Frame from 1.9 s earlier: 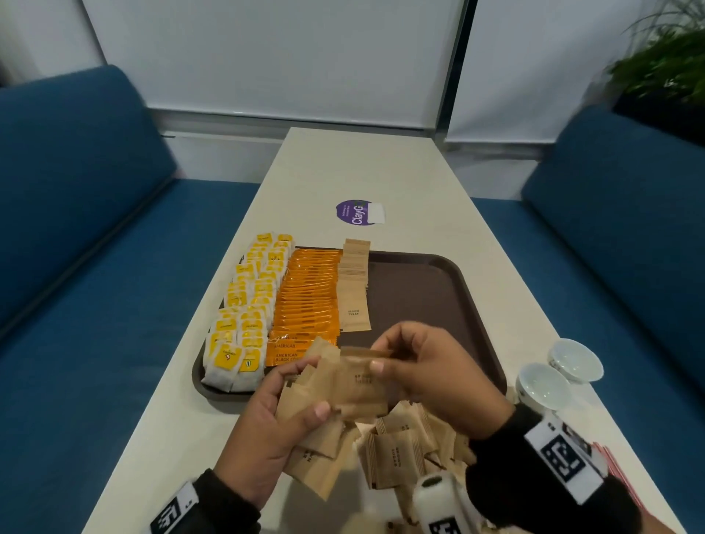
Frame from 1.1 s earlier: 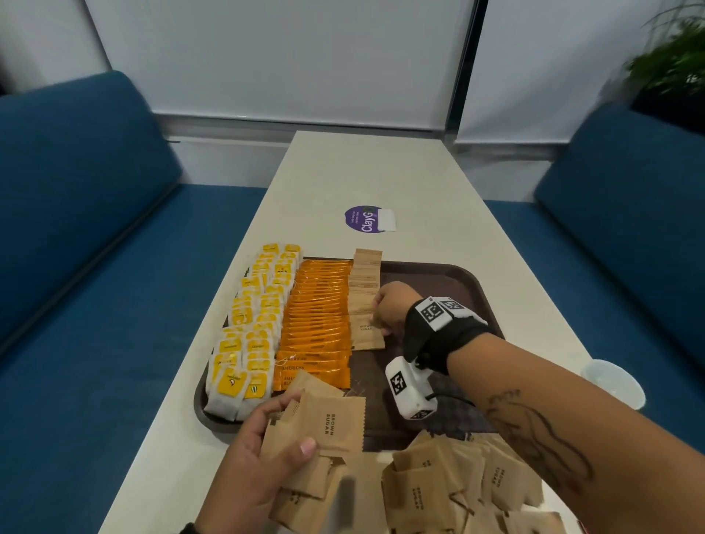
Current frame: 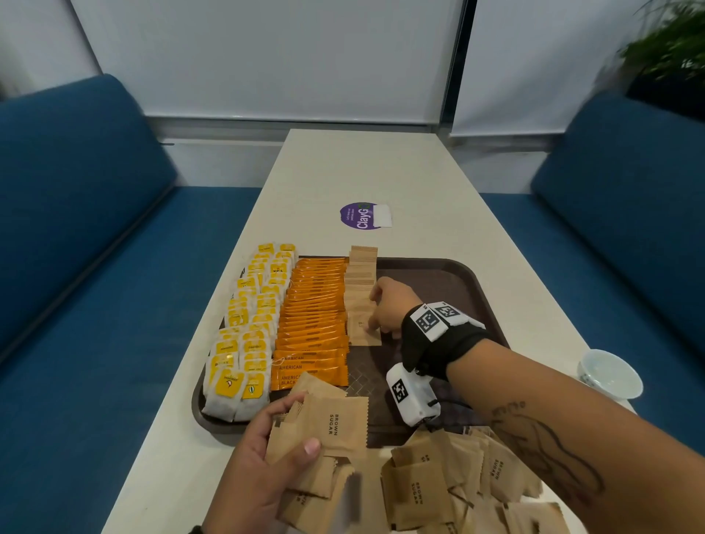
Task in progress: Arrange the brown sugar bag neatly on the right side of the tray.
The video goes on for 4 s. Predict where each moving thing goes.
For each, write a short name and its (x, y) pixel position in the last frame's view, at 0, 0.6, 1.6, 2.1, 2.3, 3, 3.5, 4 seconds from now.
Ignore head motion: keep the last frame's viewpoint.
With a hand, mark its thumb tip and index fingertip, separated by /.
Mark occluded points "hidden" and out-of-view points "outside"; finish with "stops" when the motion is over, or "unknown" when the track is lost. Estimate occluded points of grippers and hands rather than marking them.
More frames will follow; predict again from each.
bunch of brown sugar packets: (316, 451) (314, 454) (315, 439) (317, 450) (301, 452) (299, 454) (306, 454) (319, 453)
brown sugar packet: (335, 423) (333, 426) (338, 401) (357, 338) (390, 320) (365, 339) (364, 341) (356, 348)
brown sugar packet: (318, 386) (316, 388) (312, 367) (320, 390) (304, 393) (303, 397) (308, 398) (327, 388)
left hand: (330, 483)/(315, 401) (326, 511)/(319, 403) (323, 419)/(309, 381) (327, 433)/(311, 391) (323, 441)/(298, 391) (324, 450)/(298, 397) (329, 450)/(305, 397) (331, 480)/(323, 390)
right hand: (368, 329)/(369, 301) (360, 348)/(368, 305) (342, 404)/(356, 392) (372, 318)/(375, 321) (401, 309)/(394, 295) (372, 323)/(372, 318) (372, 354)/(370, 322) (334, 351)/(347, 347)

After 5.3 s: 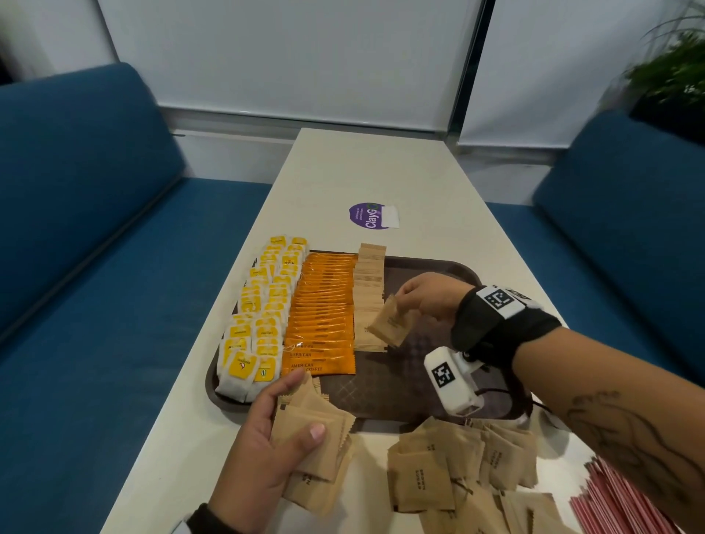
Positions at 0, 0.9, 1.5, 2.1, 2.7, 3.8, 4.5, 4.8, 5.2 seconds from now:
bunch of brown sugar packets: (314, 443) (313, 441) (345, 440) (338, 439) (313, 426) (291, 427) (296, 430) (299, 429) (320, 428)
brown sugar packet: (392, 322) (371, 338) (375, 335) (375, 335) (375, 335) hidden hidden hidden hidden
brown sugar packet: hidden hidden hidden (396, 437) (414, 351) (373, 344) stops
left hand: (324, 464)/(314, 372) (325, 472)/(316, 375) (363, 454)/(331, 355) (347, 417)/(317, 354) (316, 404)/(286, 352) (296, 406)/(265, 358) (301, 406)/(271, 359) (304, 408)/(273, 357) (332, 410)/(294, 350)
right hand: (396, 310)/(396, 313) (374, 337)/(381, 325) (363, 406)/(363, 387) (399, 426)/(395, 395) (428, 340)/(424, 342) (377, 330)/(372, 315) (372, 355)/(368, 324) (374, 355)/(369, 323) (390, 300)/(394, 283)

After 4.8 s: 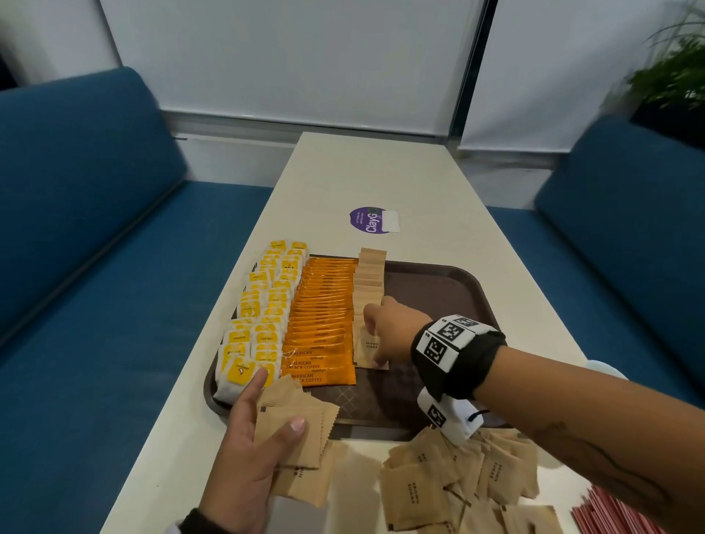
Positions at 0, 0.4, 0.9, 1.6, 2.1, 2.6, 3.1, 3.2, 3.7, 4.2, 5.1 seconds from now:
bunch of brown sugar packets: (297, 436) (319, 436) (355, 452) (329, 433) (333, 440) (300, 441) (303, 440) (302, 441) (303, 442) (308, 443) (350, 451)
brown sugar packet: hidden hidden (358, 438) (399, 376) (395, 359) (387, 359) (378, 366) (379, 364) (371, 363) stops
brown sugar packet: hidden hidden hidden (325, 406) (330, 411) (297, 415) (299, 415) (299, 416) (299, 416) (305, 417) (350, 412)
brown sugar packet: hidden hidden hidden (337, 476) (341, 484) (306, 485) (309, 483) (309, 484) (309, 484) (314, 485) (351, 497)
left hand: (303, 415)/(271, 363) (330, 418)/(293, 356) (382, 441)/(334, 356) (329, 410)/(312, 357) (333, 415)/(321, 367) (299, 420)/(287, 375) (302, 417)/(287, 370) (301, 418)/(286, 371) (303, 421)/(288, 374) (309, 422)/(295, 375) (358, 430)/(355, 409)
right hand: (373, 361)/(369, 329) (390, 306)/(394, 289) (371, 453)/(372, 410) (410, 392)/(402, 384) (413, 342)/(410, 347) (389, 352)/(386, 336) (379, 364)/(384, 346) (379, 362)/(384, 345) (368, 361)/(372, 326) (373, 355)/(379, 324) (363, 430)/(363, 404)

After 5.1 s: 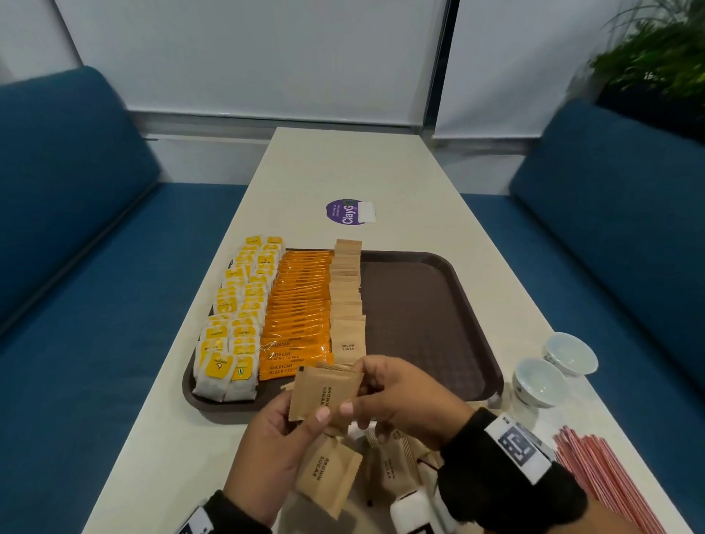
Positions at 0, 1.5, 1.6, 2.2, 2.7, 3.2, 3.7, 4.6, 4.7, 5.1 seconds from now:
bunch of brown sugar packets: (326, 432) (288, 425) (285, 424) (297, 430) (304, 426) (295, 433) (288, 429) (301, 376) (295, 376) (283, 399)
brown sugar packet: (326, 395) (365, 358) (354, 362) (351, 359) (349, 360) (349, 360) hidden hidden hidden hidden
brown sugar packet: hidden (285, 393) (282, 393) (297, 396) (304, 390) (370, 339) (351, 368) stops
brown sugar packet: (328, 475) (292, 463) (289, 463) (298, 468) (303, 467) (301, 470) (294, 466) (330, 435) (333, 428) (380, 322)
brown sugar packet: hidden hidden hidden hidden hidden (291, 394) (283, 390) (302, 372) (297, 372) (284, 393)
left hand: (334, 412)/(330, 392) (293, 405)/(288, 399) (289, 407)/(285, 400) (312, 405)/(298, 401) (319, 403)/(306, 402) (315, 417)/(301, 409) (306, 411)/(294, 403) (296, 374)/(313, 377) (287, 379)/(308, 376) (282, 394)/(267, 356)
right hand: (337, 410)/(337, 386) (360, 351)/(360, 340) (356, 355)/(359, 348) (348, 352)/(358, 333) (317, 334)/(331, 333) (370, 336)/(372, 330) (355, 363)/(364, 359) (323, 441)/(338, 427) (331, 434)/(343, 421) (387, 325)/(389, 313)

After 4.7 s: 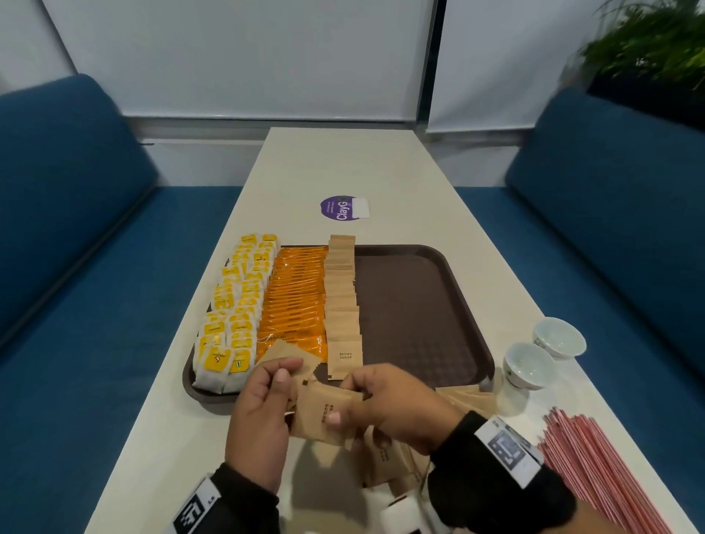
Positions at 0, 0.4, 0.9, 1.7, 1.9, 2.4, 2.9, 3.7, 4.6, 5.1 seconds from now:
bunch of brown sugar packets: (290, 366) (279, 388) (285, 388) (280, 388) (278, 389) (276, 390) (284, 391) (297, 400) (289, 397) (311, 396)
brown sugar packet: (326, 413) (370, 311) (364, 350) (346, 364) (344, 366) (343, 361) (344, 359) (339, 360) (339, 360) hidden
brown sugar packet: (291, 361) (280, 382) (286, 384) (282, 383) (280, 384) (278, 386) (286, 387) (369, 330) (360, 359) (347, 360)
brown sugar packet: hidden hidden hidden hidden hidden hidden hidden (296, 399) (289, 396) (311, 395)
left hand: (282, 368)/(302, 365) (277, 383)/(262, 348) (286, 386)/(269, 363) (279, 386)/(264, 362) (279, 389)/(261, 363) (279, 389)/(262, 365) (288, 389)/(270, 363) (309, 395)/(295, 369) (297, 395)/(289, 365) (313, 411)/(308, 360)
right hand: (324, 418)/(336, 406) (377, 314)/(377, 302) (364, 341)/(361, 331) (350, 358)/(353, 347) (339, 369)/(348, 334) (333, 374)/(346, 328) (338, 373)/(347, 326) (361, 362)/(369, 351) (365, 337)/(355, 333) (346, 341)/(350, 316)

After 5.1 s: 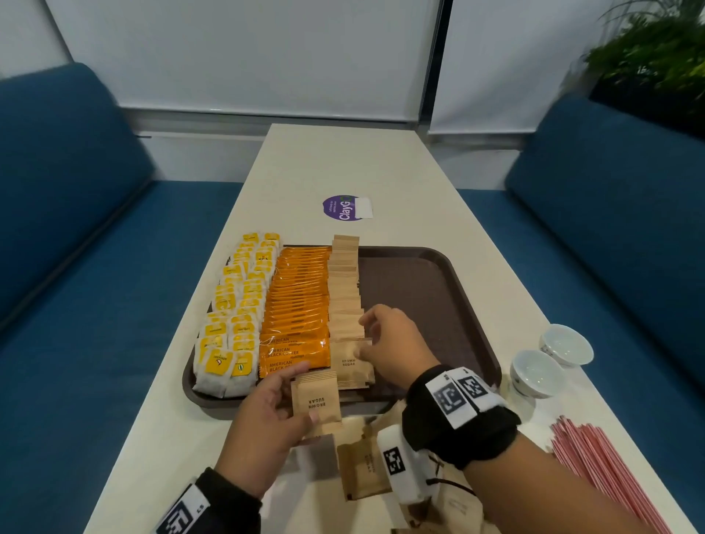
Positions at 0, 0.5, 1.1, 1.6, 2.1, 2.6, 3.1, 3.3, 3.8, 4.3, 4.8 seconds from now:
brown sugar packet: (316, 401) (348, 366) (356, 369) (350, 370) stops
left hand: (318, 417)/(314, 365) (349, 379)/(347, 366) (318, 376)/(320, 348) (331, 382)/(340, 349) (335, 382)/(337, 348) (334, 384)/(343, 347) (335, 355)/(341, 314) (333, 355)/(340, 314) (305, 375)/(315, 366) (311, 366)/(313, 342) (305, 366)/(312, 351)
right hand: (352, 345)/(356, 320) (367, 366)/(372, 371) (365, 351)/(356, 347) (357, 371)/(358, 343) (355, 376)/(349, 355) (341, 348)/(344, 329) (344, 331)/(343, 320) (348, 324)/(346, 314) (364, 281)/(360, 280) (358, 282)/(359, 282) (362, 284)/(362, 285)

